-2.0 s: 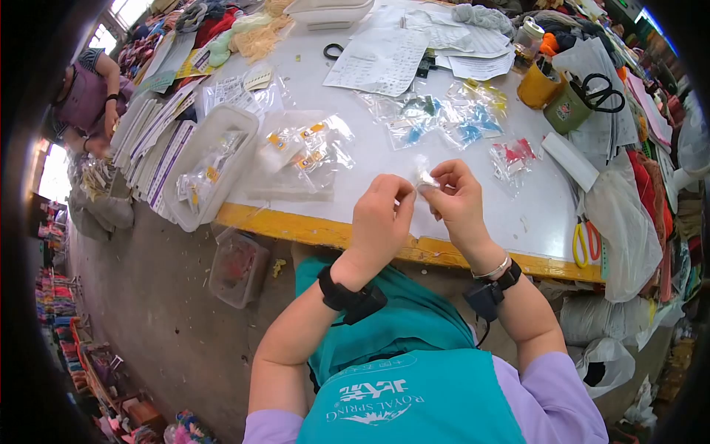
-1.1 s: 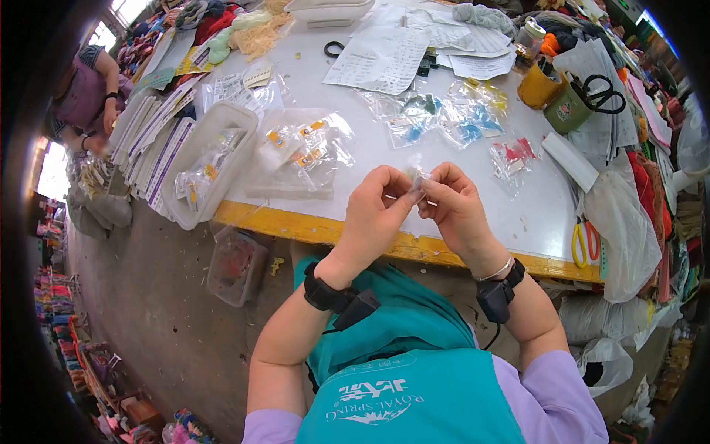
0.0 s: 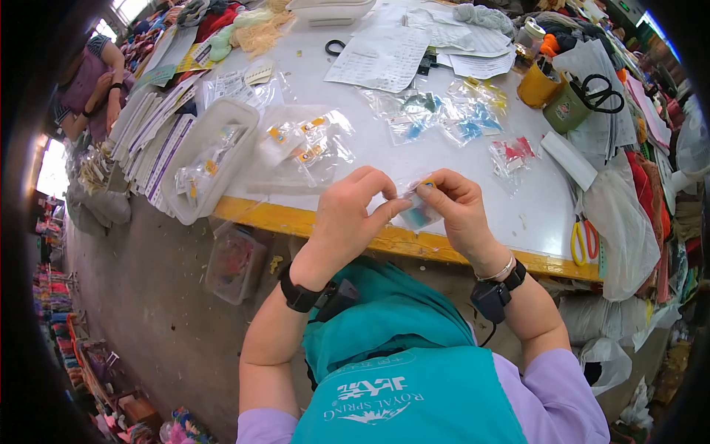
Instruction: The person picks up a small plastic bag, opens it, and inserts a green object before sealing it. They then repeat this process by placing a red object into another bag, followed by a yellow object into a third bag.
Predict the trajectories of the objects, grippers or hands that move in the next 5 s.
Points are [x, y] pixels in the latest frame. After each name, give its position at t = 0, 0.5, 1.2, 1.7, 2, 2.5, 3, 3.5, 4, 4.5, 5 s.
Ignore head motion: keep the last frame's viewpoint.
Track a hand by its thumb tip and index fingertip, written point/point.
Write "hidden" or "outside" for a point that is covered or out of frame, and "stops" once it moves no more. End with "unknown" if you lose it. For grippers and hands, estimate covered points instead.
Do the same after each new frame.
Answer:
small zip bag with orange label and rolled packets: [418, 206] [420, 202] [409, 209] [409, 215] [395, 216] [349, 224] [209, 163] [199, 173] stops
clear bag of red beads: [508, 157] [508, 157] [508, 157] [508, 157] [508, 157] [508, 157] [508, 157] [508, 157] [511, 154] [498, 149] [435, 157]
left hand: [396, 203]/[389, 195] [392, 186]/[392, 182] [398, 195]/[396, 190] [397, 194]/[395, 190] [385, 194]/[379, 197] [323, 201]/[326, 205] [212, 175]/[212, 170] [325, 185]/[322, 182] [371, 202]/[372, 196] [464, 182]/[466, 174] [425, 152]/[423, 158]
right hand: [424, 190]/[418, 187] [430, 184]/[426, 179] [420, 192]/[418, 186] [411, 193]/[411, 189] [411, 187]/[412, 188] [380, 197]/[370, 200] [469, 170]/[465, 169] [447, 180]/[443, 180] [520, 159]/[524, 151] [509, 151]/[503, 150] [451, 173]/[453, 139]

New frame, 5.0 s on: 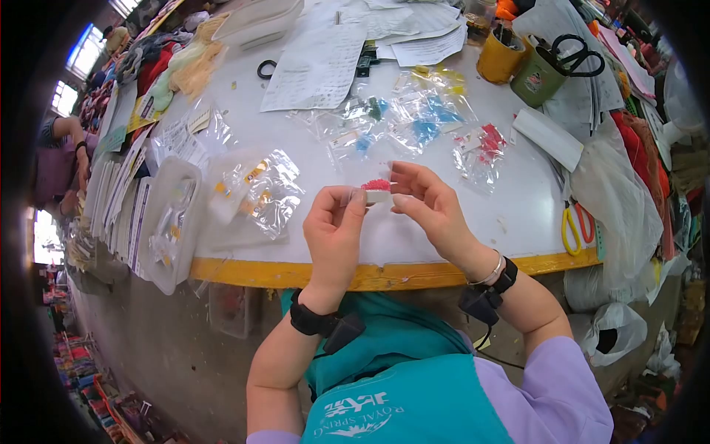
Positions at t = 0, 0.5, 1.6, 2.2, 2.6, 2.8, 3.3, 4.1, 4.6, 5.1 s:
clear bag of red beads: [377, 190] [390, 186] [338, 218] [318, 198] [334, 196] [340, 203] [346, 201] [336, 201] [337, 197] [346, 197]
clear bag of green beads: [359, 111] [359, 111] [354, 108] [374, 141] [355, 198] [347, 202] [352, 202] [341, 202] [341, 200] [350, 202]
clear bag of blue beads: [423, 123] [423, 123] [423, 123] [423, 123] [423, 123] [423, 123] [423, 115] [349, 196] [342, 199] [350, 201]
left hand: [359, 193]/[359, 199] [341, 195]/[343, 175] [323, 204]/[332, 200] [296, 182]/[310, 171] [320, 188]/[333, 178] [321, 192]/[332, 182] [328, 190]/[339, 183] [313, 186]/[329, 176] [314, 187]/[325, 181] [325, 188]/[336, 184]
right hand: [396, 209]/[394, 163] [401, 184]/[380, 191] [361, 110]/[359, 101] [370, 121]/[368, 127] [359, 185]/[356, 188] [398, 156]/[398, 155] [423, 100]/[421, 86] [368, 188]/[365, 190] [440, 101]/[439, 98] [452, 74]/[446, 71]

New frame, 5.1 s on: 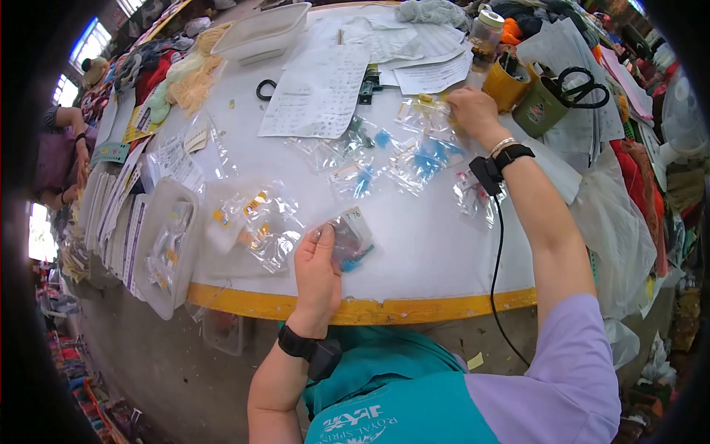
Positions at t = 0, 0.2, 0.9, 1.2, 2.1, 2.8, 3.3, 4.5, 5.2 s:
clear bag of red beads: [348, 238] [343, 238] [324, 250] [316, 251] [303, 269] [329, 281] [331, 278] [341, 298] [340, 279]
clear bag of green beads: [351, 239] [345, 239] [327, 251] [318, 252] [306, 269] [331, 282] [331, 278] [341, 298] [340, 279]
clear bag of blue beads: [351, 239] [345, 239] [322, 261] [313, 264] [297, 288] [320, 305] [321, 300] [337, 327] [336, 302]
clear bag of yellow beads: [446, 110] [456, 107] [394, 220] [388, 219] [393, 241] [335, 274] [332, 276] [342, 295] [340, 277]
left hand: [327, 229]/[338, 225] [321, 228]/[332, 225] [302, 237]/[311, 230] [291, 241]/[300, 234] [279, 260]/[291, 251] [304, 268]/[322, 260] [310, 269]/[325, 255] [319, 282]/[329, 256] [333, 277]/[325, 271]
right hand: [455, 104]/[450, 100] [468, 85]/[465, 83] [401, 220]/[406, 207] [395, 217]/[399, 195] [395, 220]/[393, 205] [348, 253]/[347, 231] [339, 266]/[328, 250] [345, 281]/[339, 278] [347, 281]/[344, 273]

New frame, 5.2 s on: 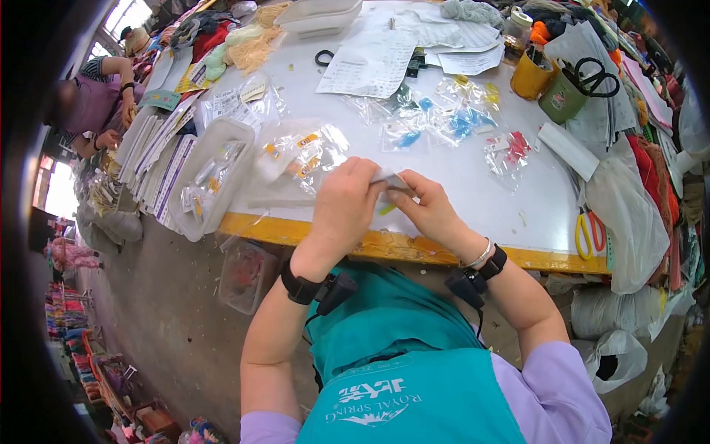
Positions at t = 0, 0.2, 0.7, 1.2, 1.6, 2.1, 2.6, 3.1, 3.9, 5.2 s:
clear bag of red beads: [385, 189] [380, 187] [372, 178] [368, 172] [368, 187] [383, 195] [376, 203] [373, 214] [368, 204] [370, 209]
clear bag of green beads: [385, 189] [380, 187] [372, 178] [368, 172] [368, 187] [383, 195] [376, 203] [373, 214] [368, 204] [370, 209]
clear bag of blue beads: [385, 189] [380, 187] [372, 178] [368, 172] [368, 187] [383, 195] [376, 203] [373, 214] [368, 204] [370, 209]
clear bag of yellow beads: [385, 189] [380, 187] [372, 178] [368, 172] [368, 187] [383, 195] [376, 203] [373, 214] [368, 204] [370, 209]
left hand: [380, 182]/[375, 175] [370, 176]/[363, 168] [357, 164]/[351, 142] [360, 171]/[370, 162] [354, 176]/[354, 156] [371, 192]/[368, 174] [376, 207]/[374, 187] [370, 212]/[371, 201] [350, 206]/[363, 199] [284, 163]/[278, 150]
right hand: [390, 195]/[388, 190] [395, 197]/[389, 193] [398, 186]/[389, 189] [394, 183]/[385, 181] [393, 200]/[391, 195] [395, 181]/[392, 178] [392, 188]/[391, 184] [392, 205]/[387, 196] [384, 204]/[381, 194] [381, 211]/[377, 206]

